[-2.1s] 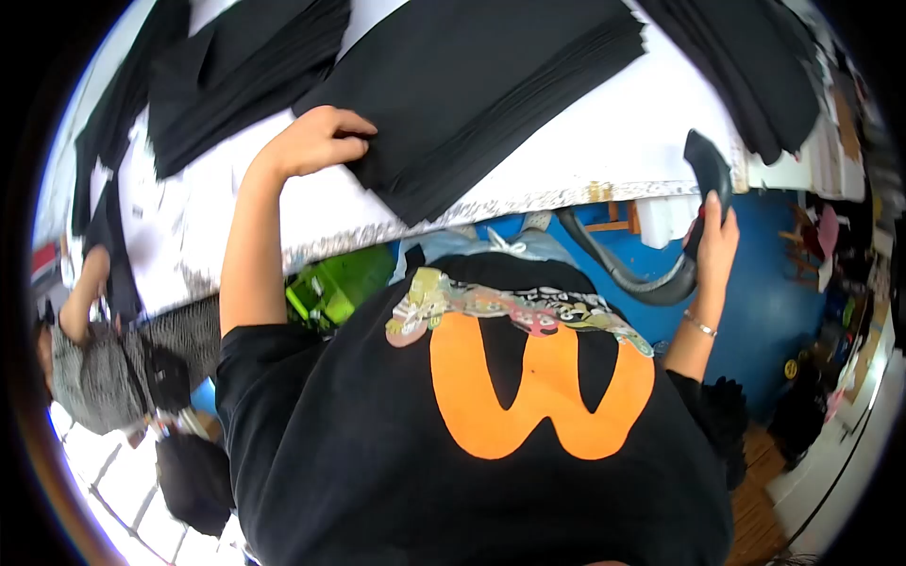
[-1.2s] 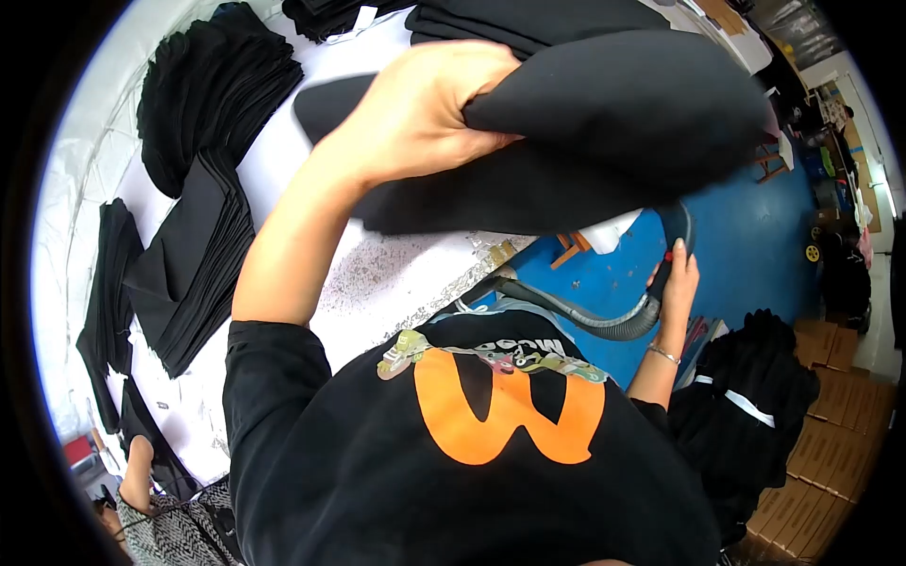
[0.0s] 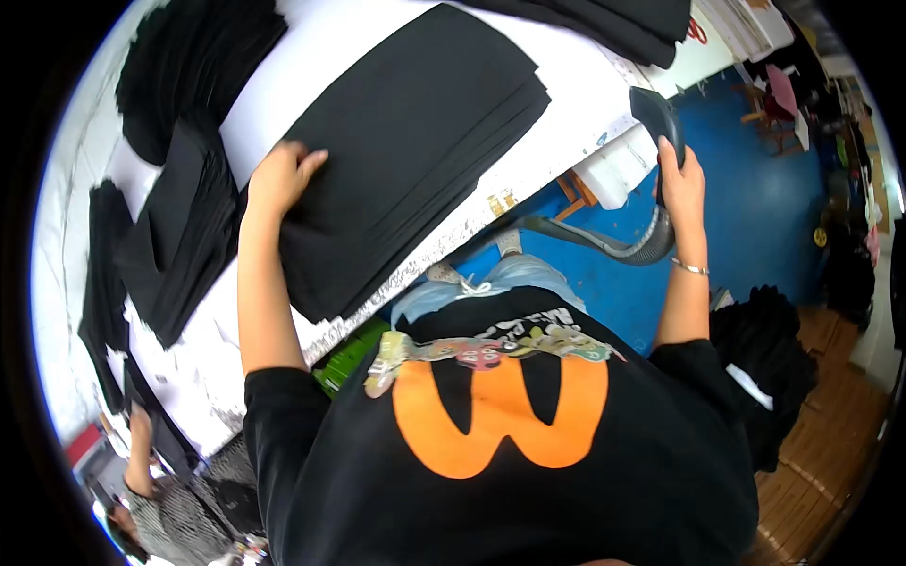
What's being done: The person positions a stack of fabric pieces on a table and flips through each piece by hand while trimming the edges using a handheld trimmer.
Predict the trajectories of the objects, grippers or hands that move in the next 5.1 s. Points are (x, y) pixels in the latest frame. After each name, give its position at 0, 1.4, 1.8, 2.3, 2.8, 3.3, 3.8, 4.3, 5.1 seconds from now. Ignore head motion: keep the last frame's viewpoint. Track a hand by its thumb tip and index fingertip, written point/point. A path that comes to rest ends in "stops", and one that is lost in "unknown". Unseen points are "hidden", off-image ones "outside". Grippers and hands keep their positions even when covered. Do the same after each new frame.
dark handheld trimmer with hose: (662, 125) (652, 161) (637, 114) (592, 100) (335, 262) (569, 145) (671, 142) (676, 148) (520, 132)
stack of black fabric pieces: (403, 156) (424, 140) (421, 146) (410, 141) (410, 141) (409, 143) (422, 137) (457, 147) (377, 159)
left hand: (322, 157)/(303, 160) (517, 179)/(504, 131) (519, 170)/(504, 123) (419, 215)/(366, 192) (266, 312)/(275, 289) (270, 257)/(273, 249) (396, 87)/(368, 62) (502, 73)/(506, 56) (361, 207)/(343, 182)
right hand: (660, 138)/(660, 156) (661, 184)/(653, 185) (652, 120)/(641, 141) (605, 111)/(609, 133) (350, 280)/(369, 257) (566, 170)/(581, 174) (666, 154)/(666, 172) (674, 163)/(668, 176) (525, 164)/(541, 165)

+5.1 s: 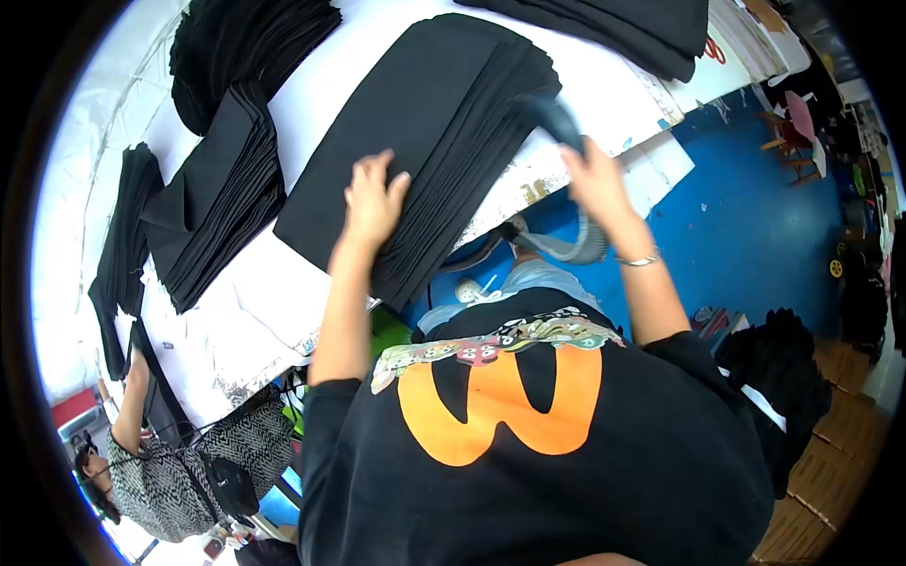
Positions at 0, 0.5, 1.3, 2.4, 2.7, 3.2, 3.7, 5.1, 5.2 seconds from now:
dark handheld trimmer with hose: (555, 122) (621, 99) (594, 110) (530, 103) (572, 100) (670, 97) (705, 94) (661, 93) (636, 95)
stack of black fabric pieces: (418, 149) (414, 192) (410, 224) (202, 208) (211, 203) stops
stack of black fabric pieces with chalk mark: (630, 17) (630, 17) (630, 17) (630, 17) (630, 17) (630, 17) outside (456, 164) (441, 185)
left hand: (403, 180)/(389, 156) (396, 279)/(369, 251) (410, 167)/(367, 175) (226, 144)/(217, 143) (365, 76)/(359, 66) outside outside (416, 234)/(418, 200) (413, 263)/(410, 230)
right hand: (558, 149)/(572, 154) (617, 111)/(623, 130) (609, 128)/(611, 145) (540, 117)/(547, 141) (576, 124)/(578, 132) (674, 110)/(670, 121) (705, 109)/(698, 121) (662, 116)/(658, 114) (644, 124)/(645, 114)

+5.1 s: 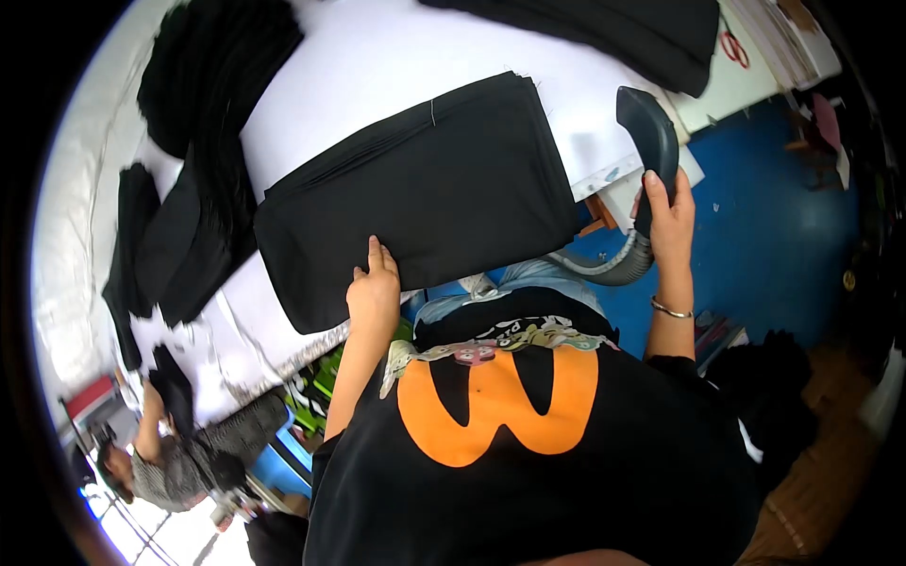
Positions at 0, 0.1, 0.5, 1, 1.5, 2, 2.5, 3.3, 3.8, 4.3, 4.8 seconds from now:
dark handheld trimmer with hose: (654, 137) (619, 142) (607, 140) (540, 156) (547, 78) (547, 156) (531, 113) (527, 141) (559, 160) (543, 126) (566, 154)
stack of black fabric pieces with chalk mark: (422, 198) (408, 221) (420, 241) stops
left hand: (378, 282)/(379, 246) (376, 311)/(372, 278) (434, 144)/(418, 141) (393, 188)/(359, 170) (444, 165)/(403, 156) (485, 168)/(472, 143) (476, 153)/(482, 149) (475, 157)/(484, 152) (462, 160)/(469, 152) (499, 170)/(504, 159) (492, 160)/(489, 154)
right hand: (649, 172)/(648, 162) (621, 186)/(629, 164) (612, 184)/(616, 162) (559, 187)/(569, 163) (551, 104)/(571, 104) (558, 174)/(576, 172) (548, 131)/(563, 140) (550, 163)/(556, 158) (576, 179)/(584, 176) (565, 152)/(567, 150) (582, 167)/(589, 167)

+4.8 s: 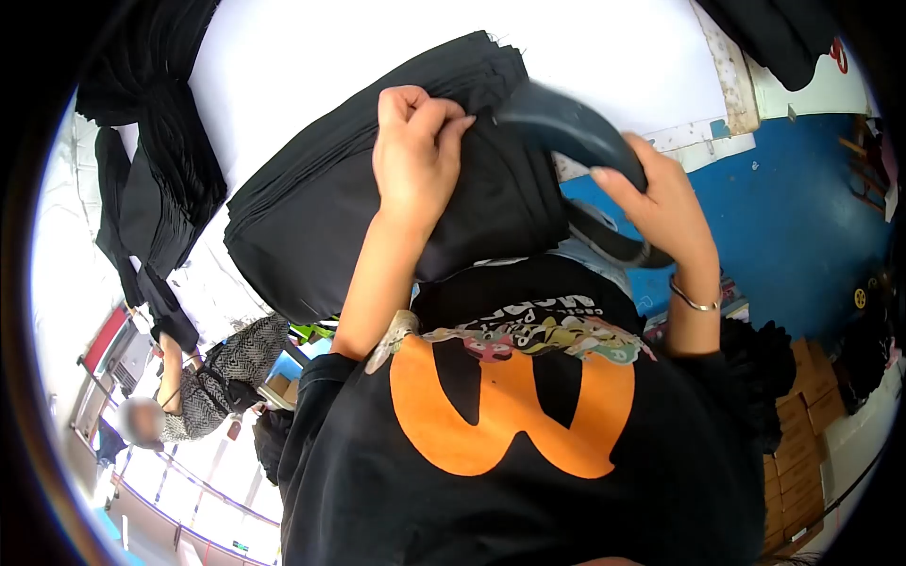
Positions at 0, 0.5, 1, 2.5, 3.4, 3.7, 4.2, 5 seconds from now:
dark handheld trimmer with hose: (571, 127) (546, 90) (536, 88) (522, 103) (540, 75) (547, 89) (550, 91) (569, 117)
left hand: (459, 119)/(452, 113) (474, 108)/(462, 95) (452, 119)/(442, 112) (442, 111)/(429, 95) (454, 99)/(456, 93) (450, 95)/(443, 76) (453, 103)/(446, 99) (463, 105)/(446, 99)
right hand: (588, 160)/(604, 148) (567, 136)/(588, 136) (552, 136)/(581, 131) (529, 148)/(578, 140) (557, 114)/(580, 120) (565, 130)/(588, 121) (568, 127)/(589, 120) (581, 147)/(607, 149)

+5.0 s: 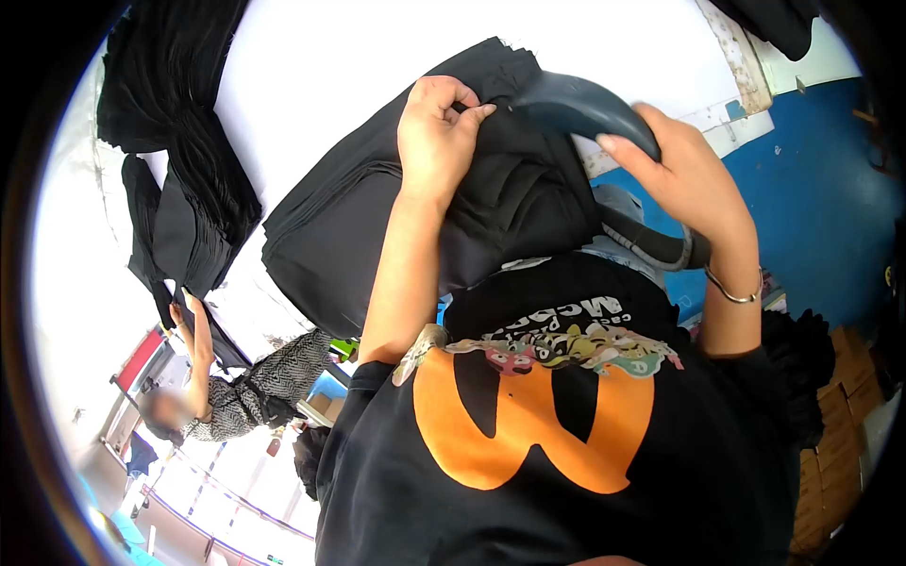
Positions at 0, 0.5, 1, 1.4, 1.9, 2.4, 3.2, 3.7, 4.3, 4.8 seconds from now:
dark handheld trimmer with hose: (587, 110) (537, 71) (570, 118) (565, 105) (554, 86) (583, 117) (562, 69) (600, 115) (552, 91) (602, 129)
left hand: (487, 110)/(470, 106) (467, 91)/(457, 78) (463, 98)/(451, 94) (456, 98)/(450, 94) (455, 181)/(449, 179) (489, 116)/(476, 105) (496, 99)/(484, 77) (481, 90)/(485, 85) (473, 92)/(479, 83) (478, 99)/(474, 92)
right hand: (602, 137)/(628, 139) (556, 105)/(589, 101) (584, 145)/(608, 140) (587, 138)/(610, 121) (582, 128)/(602, 118) (606, 153)/(628, 145) (584, 104)/(598, 115) (622, 138)/(625, 146) (592, 133)/(602, 120) (618, 153)/(631, 149)

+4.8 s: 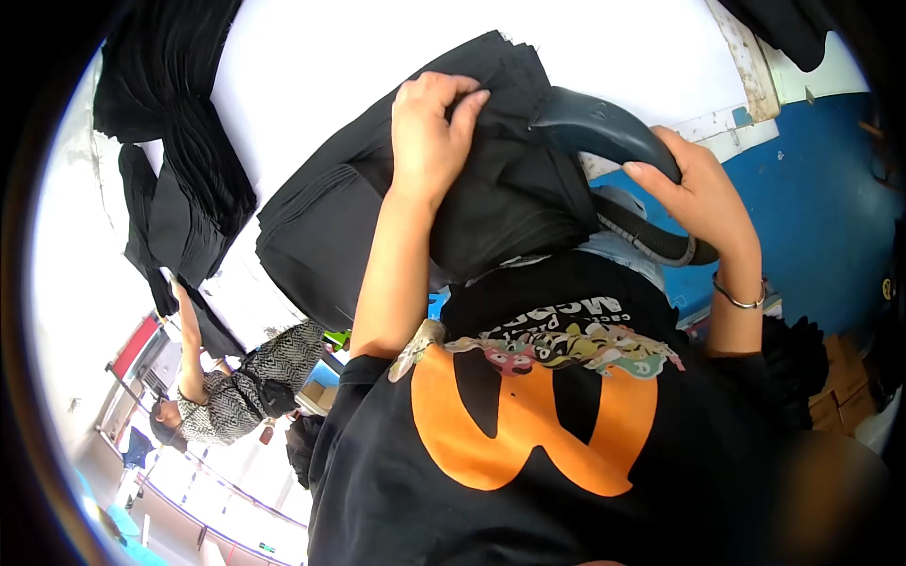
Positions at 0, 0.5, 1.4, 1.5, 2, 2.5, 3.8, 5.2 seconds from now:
dark handheld trimmer with hose: (604, 132) (560, 141) (588, 121) (599, 124) (562, 75) (595, 165) (552, 74) (565, 105)
left hand: (477, 95)/(474, 87) (429, 139)/(462, 126) (491, 107)/(475, 74) (496, 104)/(480, 74) (484, 112)/(477, 100) (419, 153)/(455, 144) (476, 88)/(458, 80) (439, 131)/(436, 136)
right hand: (620, 158)/(633, 153) (582, 193)/(613, 160) (604, 160)/(626, 157) (609, 157)/(631, 150) (581, 122)/(605, 120) (613, 209)/(631, 175) (577, 113)/(605, 112) (577, 144)/(619, 136)

